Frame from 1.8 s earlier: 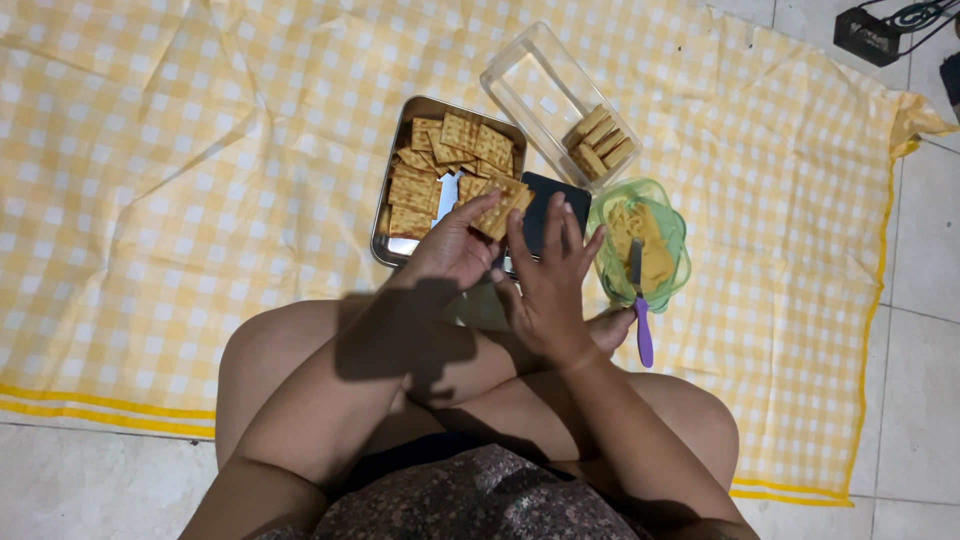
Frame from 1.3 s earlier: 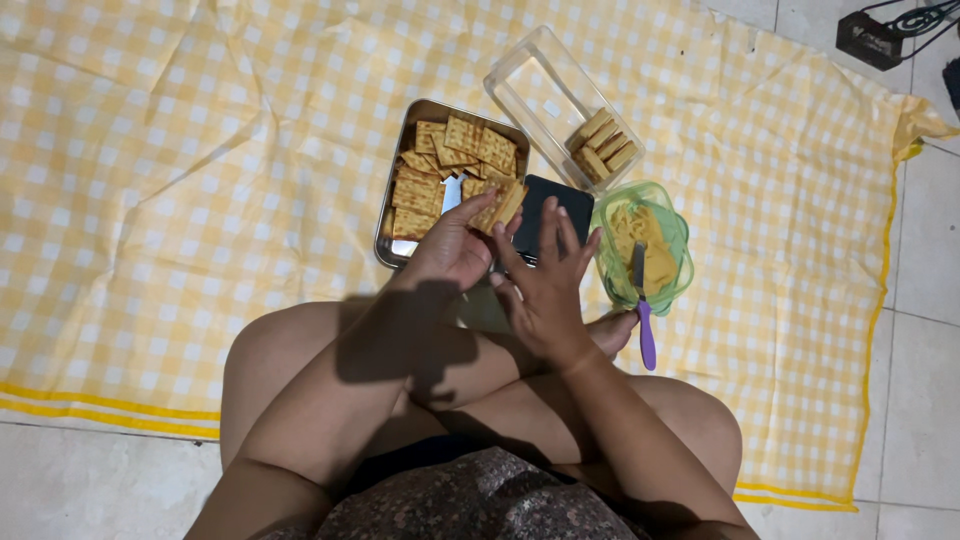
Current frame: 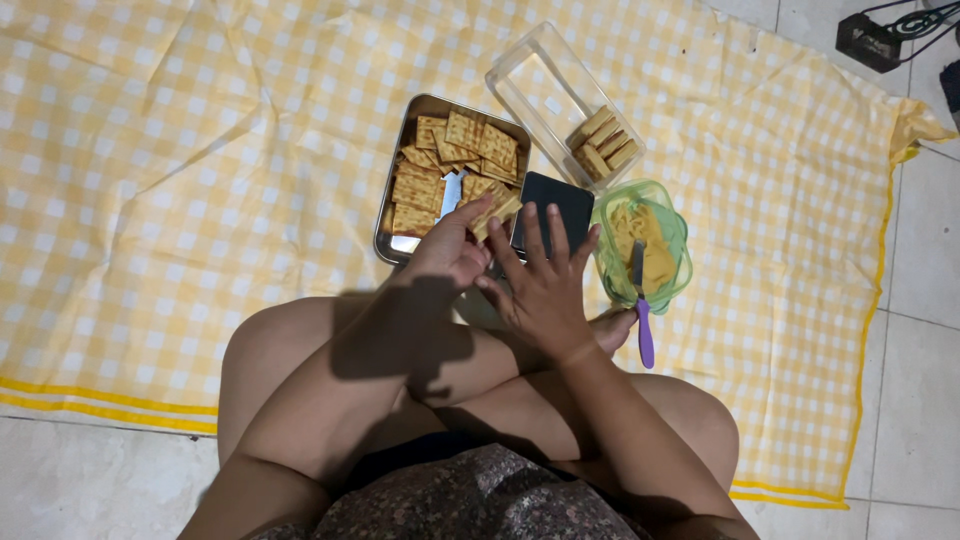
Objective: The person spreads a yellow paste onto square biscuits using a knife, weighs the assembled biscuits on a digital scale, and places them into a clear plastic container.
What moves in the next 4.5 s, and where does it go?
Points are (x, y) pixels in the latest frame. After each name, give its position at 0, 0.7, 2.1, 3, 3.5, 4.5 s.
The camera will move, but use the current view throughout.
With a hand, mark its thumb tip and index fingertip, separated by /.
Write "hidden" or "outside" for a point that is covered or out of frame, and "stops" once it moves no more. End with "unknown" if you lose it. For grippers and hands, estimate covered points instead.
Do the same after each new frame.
right hand: (477, 279)/(489, 222) (524, 263)/(499, 234) (507, 270)/(497, 232) (494, 268)/(502, 214) (505, 255)/(515, 205) (514, 248)/(523, 198)

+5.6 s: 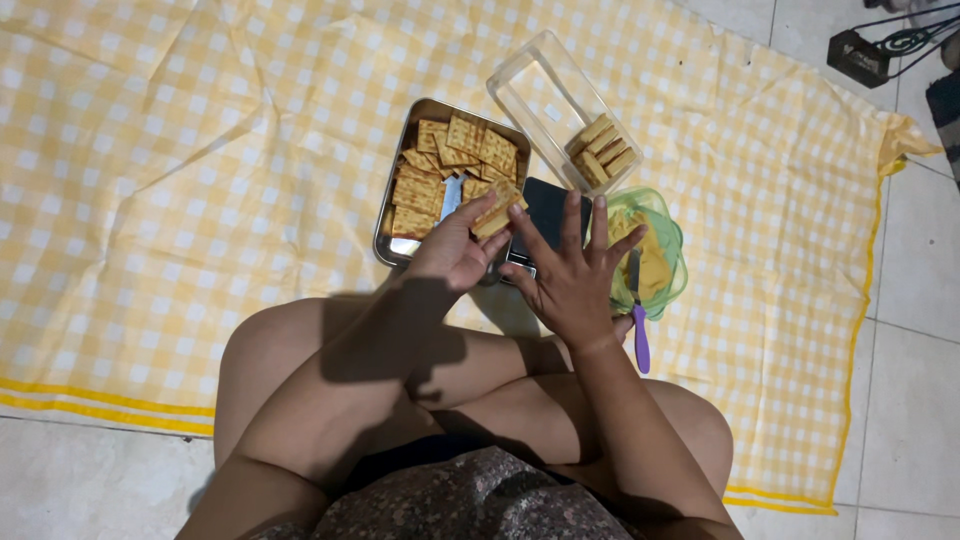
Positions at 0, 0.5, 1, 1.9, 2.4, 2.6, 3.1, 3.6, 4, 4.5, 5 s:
square biscuit sandwich with yellow filling: (497, 212) (498, 211) (502, 211) (500, 210) (522, 226) (521, 246) (519, 247) (546, 230) (550, 230) (543, 240) (575, 218)
left hand: (498, 187)/(495, 198) (496, 189)/(496, 199) (498, 189)/(501, 199) (497, 188)/(500, 200) (520, 218)/(497, 225) (529, 222)/(506, 236) (513, 236)/(500, 241) (532, 242)/(531, 217) (534, 240)/(537, 217) (533, 246)/(544, 224) (484, 242)/(481, 253)
right hand: (500, 264)/(511, 209) (512, 260)/(518, 206) (551, 248)/(542, 196) (516, 264)/(526, 212) (557, 225)/(575, 197) (542, 246)/(554, 224) (536, 248)/(555, 230) (546, 244)/(605, 170) (551, 242)/(613, 170) (545, 258)/(599, 174) (579, 227)/(616, 178)

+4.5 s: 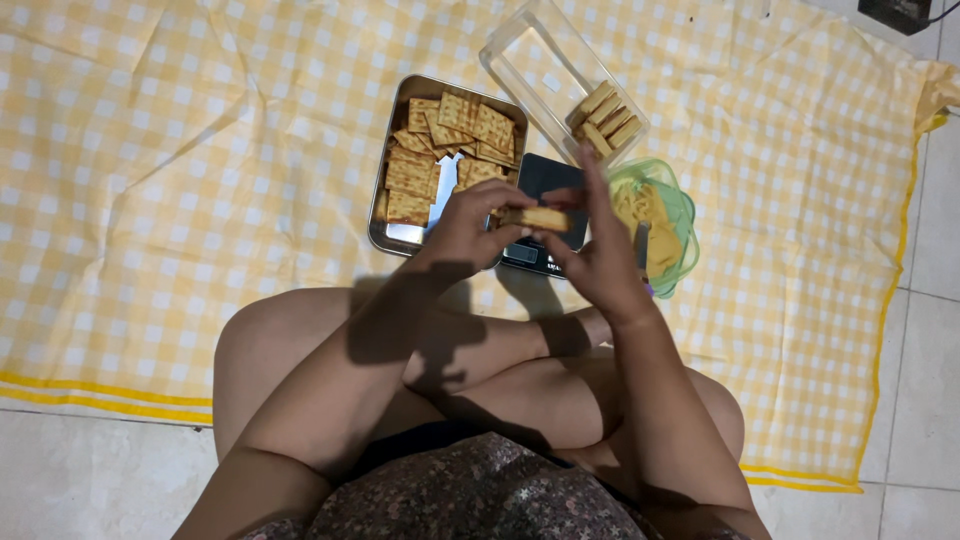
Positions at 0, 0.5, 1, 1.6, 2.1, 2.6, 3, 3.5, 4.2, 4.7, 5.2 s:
square biscuit sandwich with yellow filling: (535, 219) (573, 194) (558, 199) (559, 208) (562, 210) (562, 210) (555, 204) (546, 194) (541, 207) (536, 206) (532, 205)
left hand: (524, 225)/(534, 202) (478, 224)/(476, 235) (497, 236)/(470, 229) (499, 237)/(470, 234) (499, 240)/(471, 236) (497, 239)/(468, 243) (494, 237)/(466, 247) (532, 232)/(517, 172) (524, 217)/(530, 192) stops
right hand: (535, 238)/(587, 145) (578, 203)/(614, 149) (568, 207)/(598, 158) (559, 219)/(609, 157) (646, 197)/(677, 164) (618, 208)/(627, 182) (555, 220)/(576, 175) (558, 214)/(596, 143) (547, 226)/(590, 136) (545, 222)/(584, 140) (543, 228)/(573, 148)

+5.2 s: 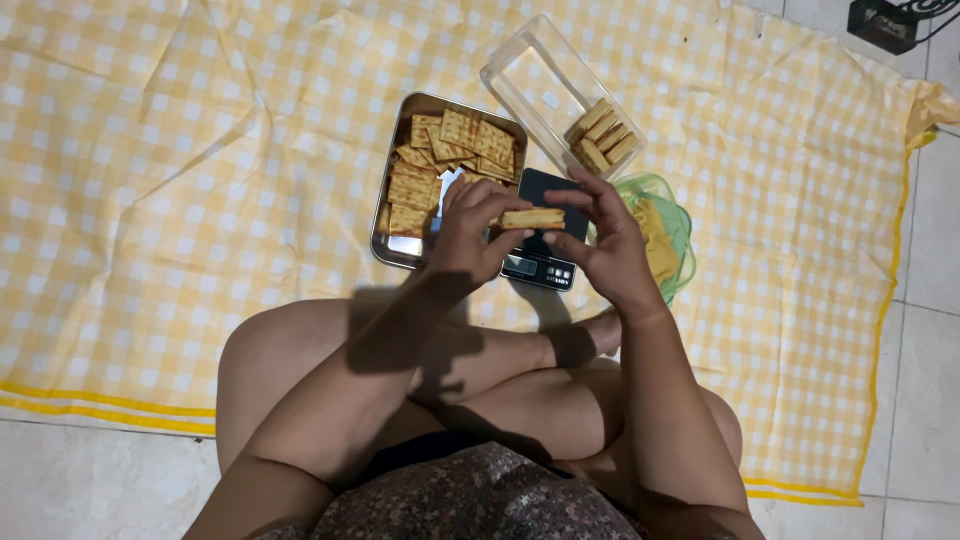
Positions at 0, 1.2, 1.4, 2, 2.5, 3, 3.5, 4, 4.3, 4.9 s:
square biscuit sandwich with yellow filling: (533, 219) (528, 207) (532, 203) (522, 219) (597, 121) (570, 106) (569, 99) (585, 96) stops
left hand: (528, 230)/(531, 205) (530, 227)/(517, 185) (522, 234)/(504, 172) (510, 226)/(496, 204) (510, 215)/(477, 192) (503, 221)/(478, 198) (503, 222)/(481, 202) (500, 223)/(481, 201) (461, 191)/(444, 173) (478, 201)/(473, 184)
right hand: (543, 241)/(572, 164) (545, 232)/(582, 163) (540, 225)/(583, 159) (532, 240)/(561, 179) (604, 131)/(641, 99) (583, 93)/(616, 91) (582, 90)/(636, 84) (603, 61)/(622, 57) (660, 64)/(668, 56) (629, 273)/(641, 266)

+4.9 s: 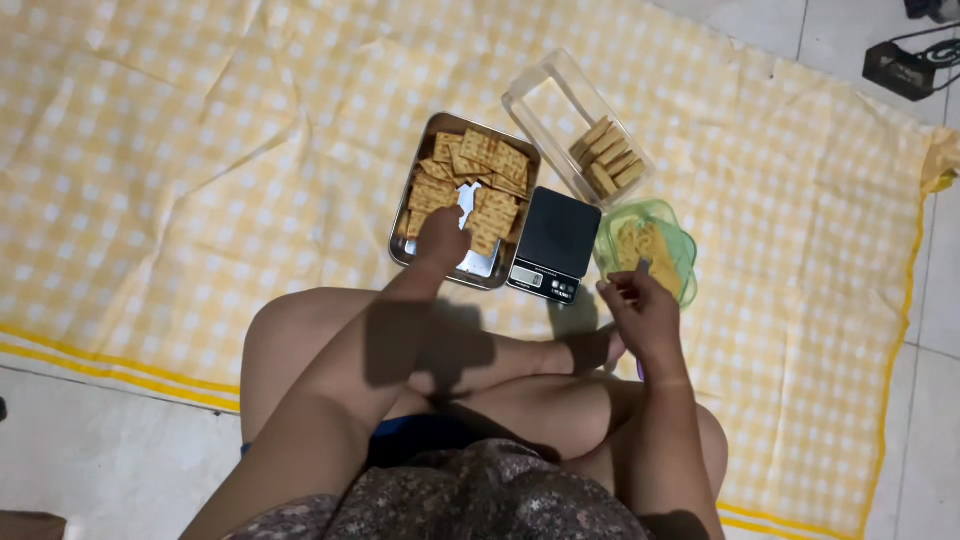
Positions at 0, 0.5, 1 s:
left hand: (467, 229)/(463, 215) (435, 268)/(411, 252) (444, 243)/(433, 241)
right hand: (597, 286)/(609, 280) (657, 258)/(656, 257) (626, 271)/(622, 278)

